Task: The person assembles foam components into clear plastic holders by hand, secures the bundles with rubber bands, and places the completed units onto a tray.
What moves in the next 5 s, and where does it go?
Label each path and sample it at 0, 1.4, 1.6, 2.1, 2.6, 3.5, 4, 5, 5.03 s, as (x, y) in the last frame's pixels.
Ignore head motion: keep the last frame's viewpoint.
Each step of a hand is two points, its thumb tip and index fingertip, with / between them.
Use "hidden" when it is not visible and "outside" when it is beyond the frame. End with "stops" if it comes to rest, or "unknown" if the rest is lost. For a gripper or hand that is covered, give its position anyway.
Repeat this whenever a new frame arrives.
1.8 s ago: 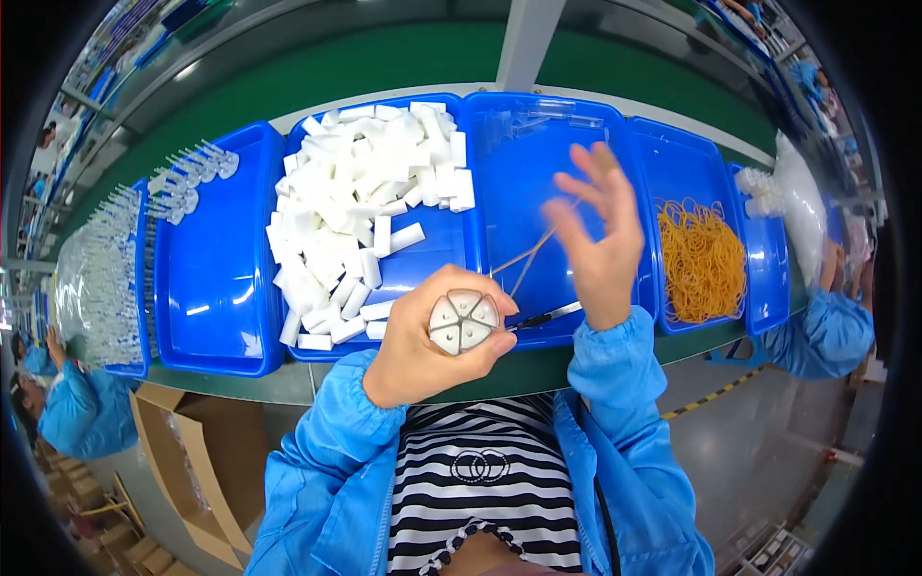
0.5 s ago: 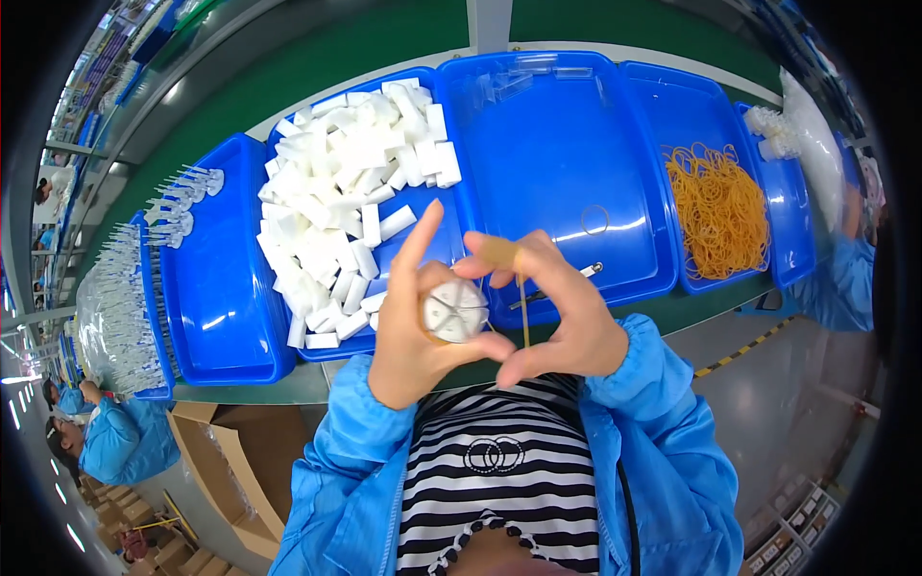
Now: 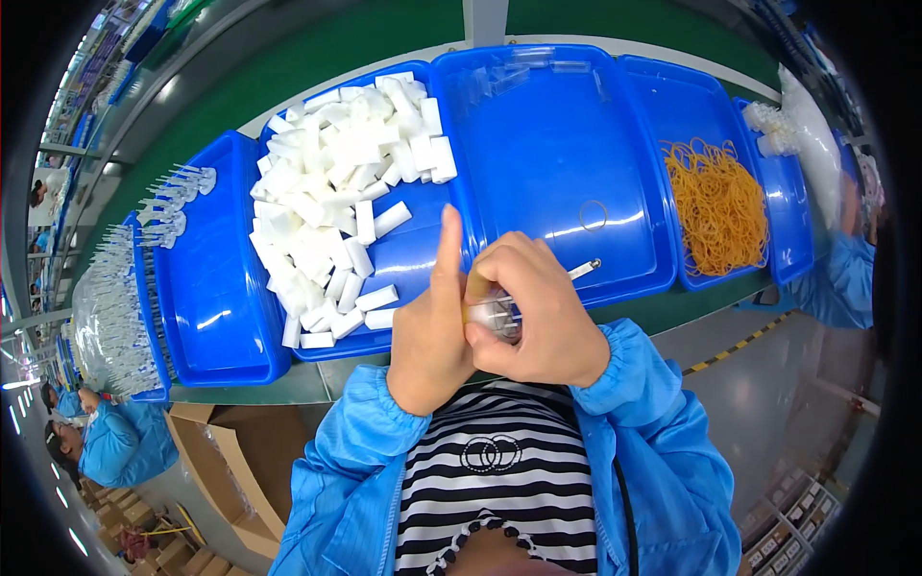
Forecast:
clear plastic holder with white foam pieces: (493, 315) (461, 303) (466, 304) (464, 304) (479, 311) (480, 313) (457, 301) (499, 317) (500, 317)
yellow rubber band: (465, 312) (444, 322) (449, 323) (447, 323) (465, 327) (466, 331) (470, 310) (498, 311) (499, 311)
metal tweezers with black tips: (575, 274) (520, 281) (517, 290) (522, 281) (510, 295) (507, 292) (527, 250) hidden hidden
left hand: (502, 309)/(435, 213) (499, 325)/(483, 298) (501, 328)/(485, 300) (504, 329)/(486, 303) (507, 329)/(487, 295) (510, 333)/(491, 297) (449, 299)/(492, 253) (493, 368)/(460, 266) (492, 368)/(463, 272)
right hand: (460, 333)/(469, 281) (537, 277)/(530, 261) (534, 284)/(524, 271) (539, 281)/(536, 268) (537, 296)/(527, 282) (541, 287)/(535, 275) (548, 264)/(534, 242) (505, 368)/(498, 256) (505, 367)/(499, 258)

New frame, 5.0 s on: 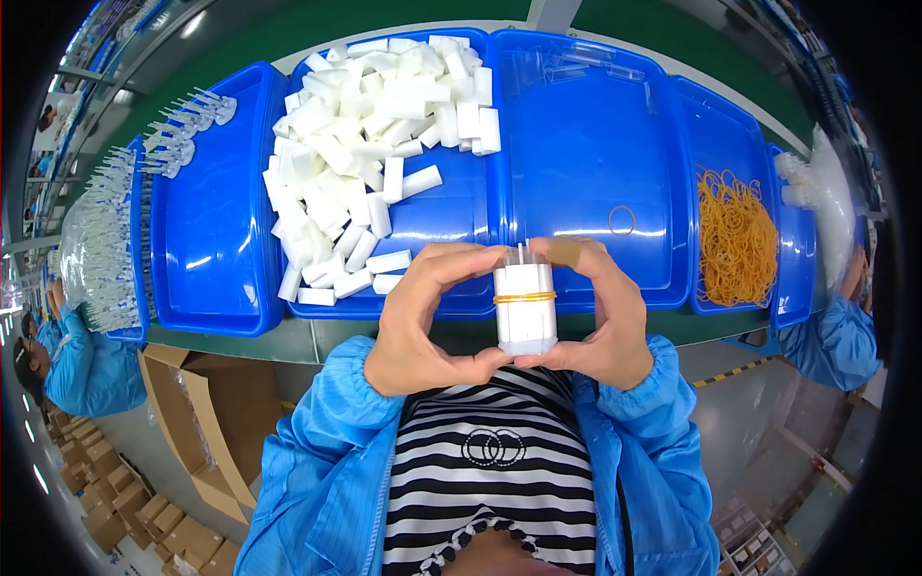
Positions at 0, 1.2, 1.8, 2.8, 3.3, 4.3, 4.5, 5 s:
clear plastic holder with white foam pieces: (524, 304) (510, 317) (529, 279) (507, 260) (535, 285) (517, 318) (516, 318) (682, 226)
yellow rubber band: (524, 298) (510, 312) (524, 286) (506, 263) (530, 289) (515, 317) (514, 318) hidden
left hand: (504, 355)/(496, 250) (488, 346)/(497, 264) (500, 328)/(485, 235) (470, 284)/(499, 257) (510, 326)/(515, 262) (502, 355)/(489, 273) (504, 352)/(493, 272) (503, 330)/(490, 234)
right hand: (518, 356)/(535, 243) (520, 355)/(517, 260) (523, 315)/(538, 212) (520, 321)/(550, 201) (550, 275)/(539, 210) (522, 368)/(526, 268) (522, 368)/(526, 268) (682, 248)/(695, 196)

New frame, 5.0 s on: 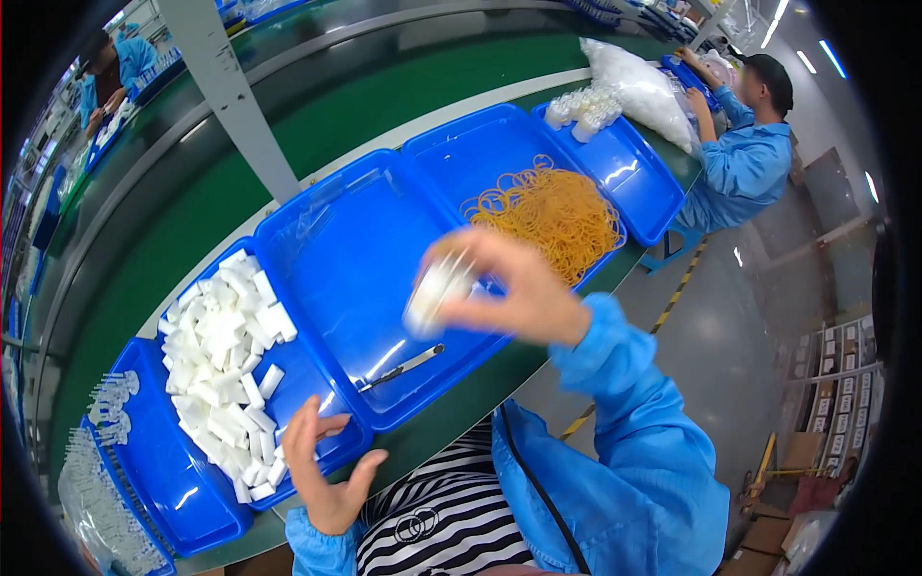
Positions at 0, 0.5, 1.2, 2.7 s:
clear plastic holder with white foam pieces: (438, 295) (578, 127) (567, 132) hidden
metal tweezers with black tips: (402, 369) (402, 369) (402, 369) (386, 379)
left hand: (383, 451)/(312, 402) (315, 430)/(288, 398) (324, 431)/(304, 402) (338, 487)/(323, 480)
right hand: (454, 309)/(441, 256) (568, 133)/(588, 118) (580, 152)/(593, 146) (413, 369)/(401, 356)

